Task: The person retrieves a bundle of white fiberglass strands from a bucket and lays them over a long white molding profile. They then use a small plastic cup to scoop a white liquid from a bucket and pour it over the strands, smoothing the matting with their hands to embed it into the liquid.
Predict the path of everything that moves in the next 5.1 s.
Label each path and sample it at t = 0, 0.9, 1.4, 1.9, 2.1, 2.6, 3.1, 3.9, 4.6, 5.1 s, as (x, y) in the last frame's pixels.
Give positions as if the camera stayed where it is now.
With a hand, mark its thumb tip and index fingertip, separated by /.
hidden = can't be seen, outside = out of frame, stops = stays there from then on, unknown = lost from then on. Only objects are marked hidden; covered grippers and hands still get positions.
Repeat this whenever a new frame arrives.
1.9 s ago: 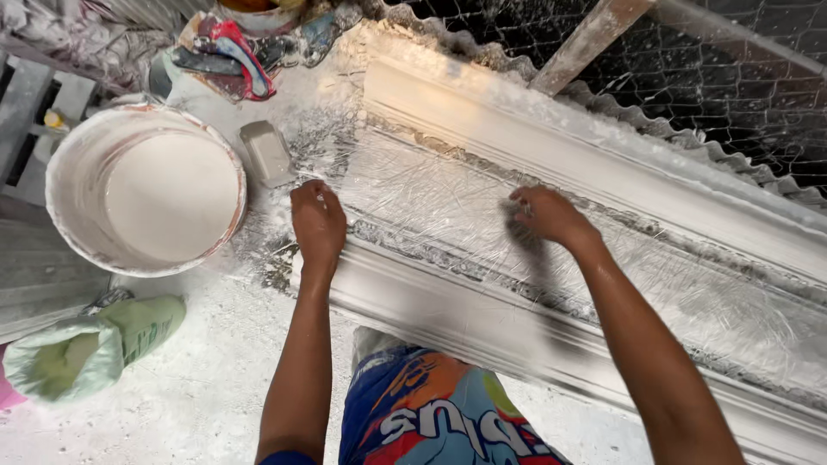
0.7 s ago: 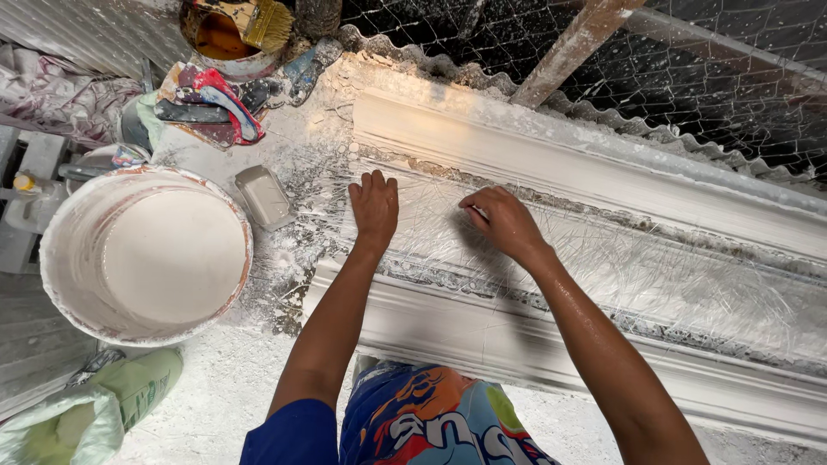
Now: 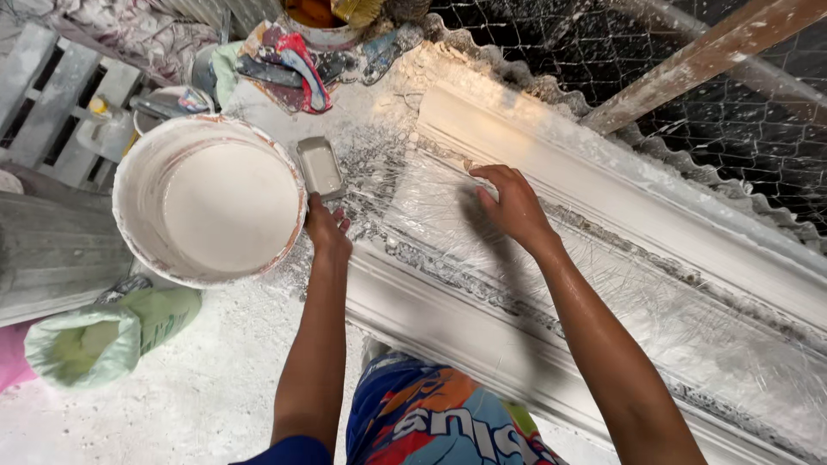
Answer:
small plaster-coated plastic scoop: (319, 167) (349, 91) (278, 159) (170, 212) (126, 288) (200, 189) (242, 197) (287, 151) (430, 181) (420, 179)
left hand: (308, 184)/(311, 187) (329, 121)/(315, 81) (249, 179)/(241, 150) (145, 249)/(141, 222) (111, 303)/(88, 289) (236, 198)/(198, 170) (264, 190)/(245, 183) (254, 177)/(260, 151) (406, 176)/(414, 161) (403, 175)/(408, 156)
right hand: (477, 195)/(473, 180) (482, 211)/(475, 203) (425, 218)/(418, 212) (377, 236)/(368, 231) (374, 240)/(366, 234) (357, 235)/(348, 228) (379, 230)/(371, 223) (498, 224)/(489, 218) (601, 300)/(594, 290) (599, 306)/(590, 296)

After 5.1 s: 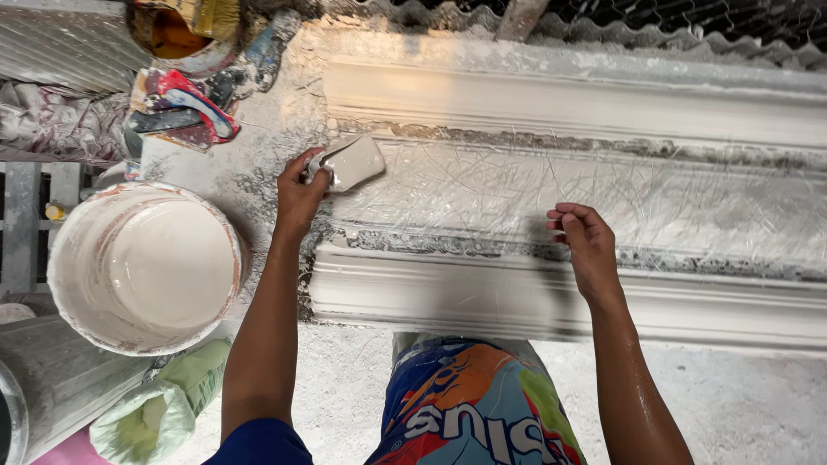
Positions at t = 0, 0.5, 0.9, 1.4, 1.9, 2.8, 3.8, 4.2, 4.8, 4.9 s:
small plaster-coated plastic scoop: (348, 164) (475, 169) (627, 175) outside outside outside outside outside (645, 201) (579, 196)
left hand: (331, 166)/(328, 146) (458, 168)/(461, 145) (614, 167)/(619, 143) (816, 186)/outside outside outside outside outside (646, 228)/(656, 203) (602, 219)/(605, 195)
right hand: (568, 215)/(558, 209) (642, 258)/(631, 248) (764, 315)/(751, 304) outside outside outside outside outside (717, 225)/(704, 215) (669, 220)/(656, 211)

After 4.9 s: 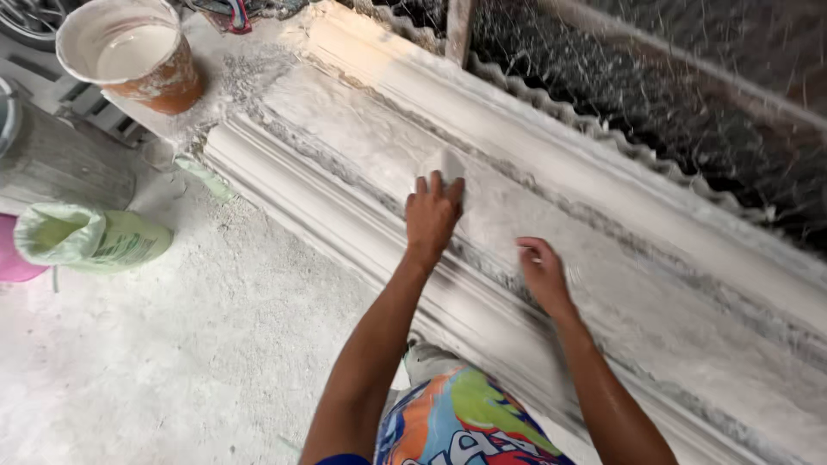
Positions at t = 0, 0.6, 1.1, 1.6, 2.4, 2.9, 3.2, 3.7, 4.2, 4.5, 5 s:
small plaster-coated plastic scoop: (445, 174) (182, 22) (181, 82) (176, 72) (286, 80) (290, 98) (303, 107) (393, 149) (555, 236) (672, 313) outside
left hand: (461, 209)/(465, 183) (164, 30)/(164, 17) (186, 92)/(190, 83) (148, 65)/(161, 60) (260, 70)/(277, 69) (276, 89)/(285, 83) (289, 99)/(296, 87) (385, 141)/(392, 128) (555, 226)/(562, 207) (666, 304)/(678, 283) outside
right hand: (520, 244)/(517, 236) (388, 167)/(390, 163) (348, 162)/(350, 159) (356, 181)/(360, 178) (386, 219)/(390, 215) (395, 253)/(400, 249) (396, 260)/(402, 256) (461, 339)/(465, 331) (604, 443)/(603, 431) outside outside

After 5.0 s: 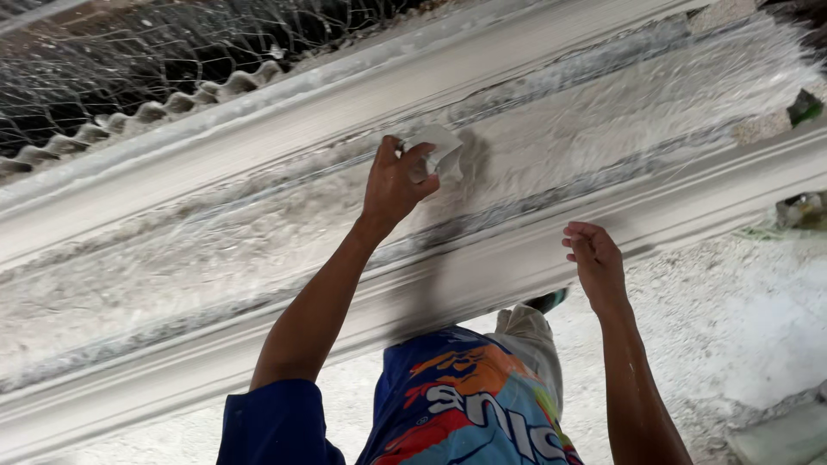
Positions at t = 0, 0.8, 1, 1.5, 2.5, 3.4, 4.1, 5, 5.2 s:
small plaster-coated plastic scoop: (433, 151) (733, 40) (783, 22) (780, 3) (232, 253) outside outside stops
left hand: (435, 179)/(429, 149) (709, 86)/(719, 49) (761, 68)/(772, 30) (788, 37)/outside (287, 249)/(251, 234) outside outside outside outside
right hand: (578, 237)/(571, 229) (730, 136)/(737, 105) (734, 136)/(747, 96) (756, 126)/(763, 95) (382, 224)/(373, 207) (20, 305)/(6, 283) outside outside outside

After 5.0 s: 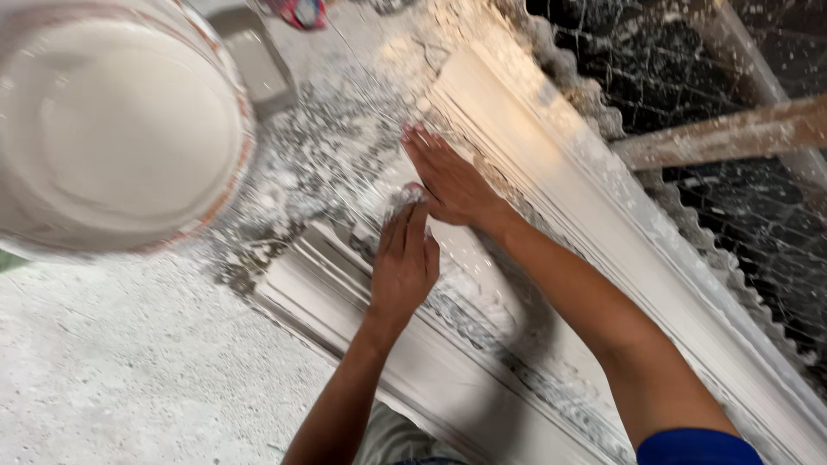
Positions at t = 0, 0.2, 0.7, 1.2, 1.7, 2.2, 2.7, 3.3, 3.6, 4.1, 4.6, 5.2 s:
left hand: (429, 232)/(424, 201) (453, 256)/(451, 224) (592, 394)/(601, 369) outside outside outside outside outside outside outside outside outside
right hand: (417, 189)/(410, 139) (450, 228)/(448, 179) (575, 348)/(571, 301) (690, 449)/(688, 410) outside outside outside outside outside outside outside outside

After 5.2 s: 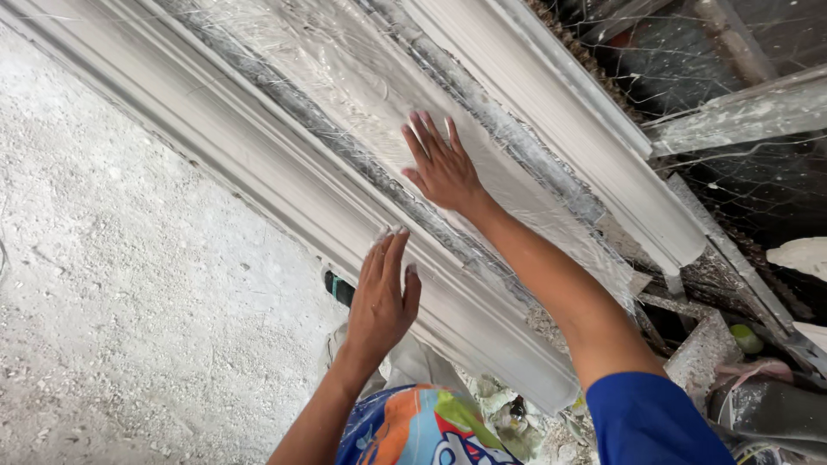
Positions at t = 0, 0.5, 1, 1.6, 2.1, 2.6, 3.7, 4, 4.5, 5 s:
left hand: (412, 269)/(403, 231) (401, 263)/(386, 225) (349, 218)/(328, 173) (91, 66)/(47, 8) outside outside outside outside outside outside
right hand: (403, 172)/(407, 126) (483, 224)/(493, 183) (356, 124)/(359, 72) outside outside outside outside outside outside outside

